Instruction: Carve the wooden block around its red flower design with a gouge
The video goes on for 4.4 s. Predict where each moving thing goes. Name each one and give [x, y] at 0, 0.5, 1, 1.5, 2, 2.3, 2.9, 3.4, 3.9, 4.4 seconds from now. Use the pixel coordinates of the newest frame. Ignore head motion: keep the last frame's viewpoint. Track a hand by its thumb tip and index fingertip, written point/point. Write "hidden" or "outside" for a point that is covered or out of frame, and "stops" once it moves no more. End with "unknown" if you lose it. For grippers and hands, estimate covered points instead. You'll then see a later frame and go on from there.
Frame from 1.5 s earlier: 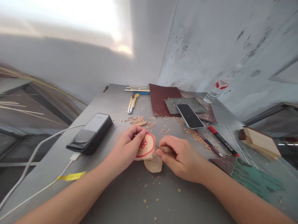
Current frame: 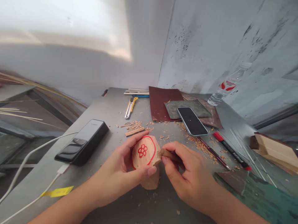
wooden block with red flower design: [146, 152] [142, 150] [138, 151] [142, 158] [139, 154] [139, 153] [136, 152] [137, 158] [138, 164] [139, 160]
wooden-handled gouge: [172, 156] [179, 150] [176, 156] [177, 155] [173, 156] [173, 152] [168, 158] [171, 157] [173, 154] [174, 151]
left hand: [155, 167]/[151, 134] [153, 165]/[143, 134] [149, 162]/[138, 147] [151, 165]/[143, 154] [145, 145]/[143, 138] [143, 142]/[143, 137] [142, 135]/[142, 134] [145, 141]/[142, 136] [147, 147]/[145, 145] [155, 170]/[151, 151]
right hand: [165, 159]/[163, 162] [179, 150]/[177, 147] [177, 156]/[179, 160] [173, 158]/[166, 153] [171, 157]/[159, 150] [171, 155]/[160, 146] [168, 161]/[156, 156] [172, 159]/[159, 155] [176, 156]/[164, 156] [176, 152]/[170, 148]

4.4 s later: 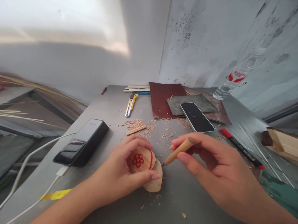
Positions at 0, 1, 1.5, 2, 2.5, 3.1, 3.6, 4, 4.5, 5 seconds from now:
wooden block with red flower design: [141, 161] [144, 168] [147, 164] [145, 172] [143, 171] [141, 174] [145, 177] [144, 176] stops
wooden-handled gouge: [178, 151] [179, 163] [182, 171] [182, 177] [179, 175] [166, 148] [158, 142] [173, 142] [177, 144] hidden
left hand: [157, 171]/[153, 151] [156, 177]/[155, 166] [155, 176]/[164, 169] [149, 171]/[164, 167] [150, 170]/[164, 169] [150, 166]/[158, 172] [149, 164]/[151, 173] [151, 163]/[151, 173] [149, 162]/[147, 173] [150, 162]/[147, 176]
right hand: [180, 153]/[174, 149] [173, 163]/[178, 155] [171, 179]/[179, 172] [168, 185]/[173, 182] [163, 184]/[166, 186] [151, 146]/[143, 147] [150, 125]/[165, 154] [161, 125]/[183, 155] [161, 129]/[185, 159] [164, 133]/[177, 164]

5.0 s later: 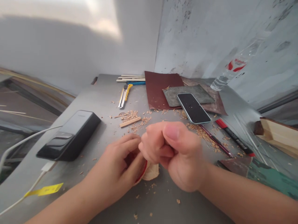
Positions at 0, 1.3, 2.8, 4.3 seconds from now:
wooden-handled gouge: hidden [190, 135] hidden [173, 130]
left hand: [145, 153]/[143, 167] [145, 150]/[144, 167] [144, 149]/[143, 166] [144, 147]/[140, 165]
right hand: [159, 121]/[173, 155] [170, 96]/[195, 149] [156, 122]/[163, 152] [169, 106]/[178, 144]

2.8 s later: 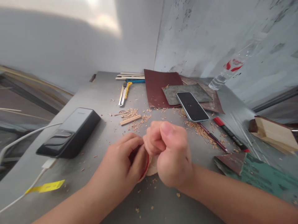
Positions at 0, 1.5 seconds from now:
right hand: [159, 119]/[166, 148] [174, 103]/[180, 140]

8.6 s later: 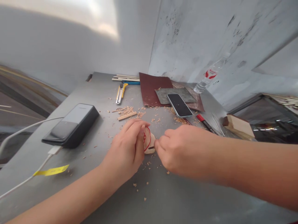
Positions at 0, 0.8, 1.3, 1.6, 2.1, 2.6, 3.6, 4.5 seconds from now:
wooden block with red flower design: [147, 139] [142, 137] [143, 136] [143, 137] [142, 137] [144, 138] [143, 137] [139, 134]
wooden-handled gouge: [154, 147] [158, 143] [155, 145] stops
left hand: [142, 129]/[150, 129] [139, 126]/[148, 126] [139, 123]/[148, 125] [140, 126]/[149, 127] [139, 126]/[147, 127] [140, 126]/[148, 127] [139, 125]/[146, 126] [136, 119]/[142, 123]
right hand: [174, 153]/[173, 158] [164, 145]/[175, 151] [173, 148]/[168, 151] [162, 144]/[176, 154] [175, 148]/[170, 151] [170, 150]/[172, 155] [167, 151]/[170, 159] [157, 148]/[164, 159]

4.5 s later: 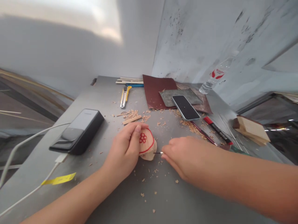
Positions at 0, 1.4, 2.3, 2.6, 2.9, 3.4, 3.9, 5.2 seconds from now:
wooden block with red flower design: [146, 141] [146, 138] [143, 135] [141, 135] [140, 136] [141, 135] [143, 136] [145, 136]
wooden-handled gouge: [162, 153] [164, 140] [162, 138] [161, 138] [160, 138] [154, 131] [166, 130] [179, 140]
left hand: [142, 125]/[148, 129] [145, 124]/[146, 124] [147, 126]/[143, 123] [147, 129]/[143, 122] [148, 132]/[144, 124] [144, 135]/[141, 123] [142, 133]/[146, 130] [146, 134]/[150, 128]
right hand: [165, 155]/[172, 166] [155, 151]/[147, 125] [156, 144]/[146, 123] [155, 143]/[146, 124] [155, 142]/[146, 126] [160, 138]/[147, 127] [164, 132]/[157, 127] [169, 140]/[169, 138]

